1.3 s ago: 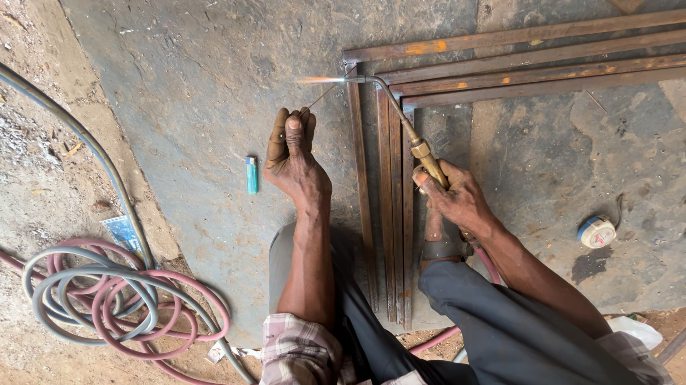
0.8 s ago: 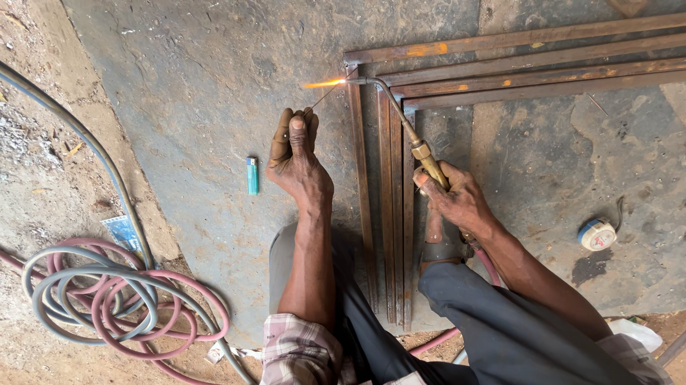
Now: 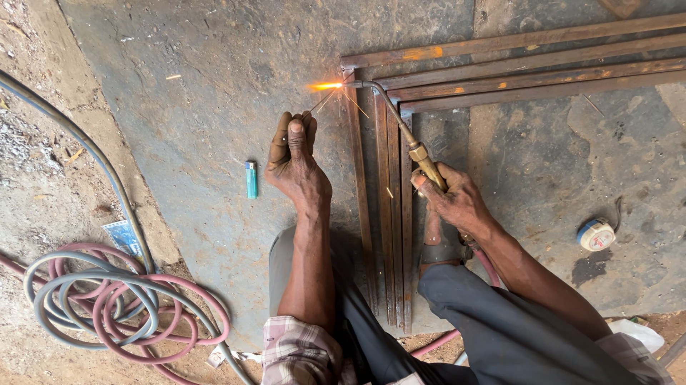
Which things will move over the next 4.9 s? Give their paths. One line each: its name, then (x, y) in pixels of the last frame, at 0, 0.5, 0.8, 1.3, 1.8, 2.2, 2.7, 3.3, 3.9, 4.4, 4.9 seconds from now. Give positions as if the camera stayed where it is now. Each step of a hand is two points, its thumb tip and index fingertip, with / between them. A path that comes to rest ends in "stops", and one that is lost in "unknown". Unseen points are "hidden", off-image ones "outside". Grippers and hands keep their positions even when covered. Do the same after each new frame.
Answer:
brass gas welding torch: (419, 154) (424, 143) (423, 144) (424, 144) (423, 143) (423, 141) stops
right hand: (417, 181)/(421, 186) (419, 171)/(424, 180) (419, 170)/(422, 178) (418, 169)/(422, 176) (416, 167)/(420, 176) (416, 167)/(419, 175) (414, 166)/(416, 172) (413, 165)/(417, 173) (412, 164)/(414, 169) stops

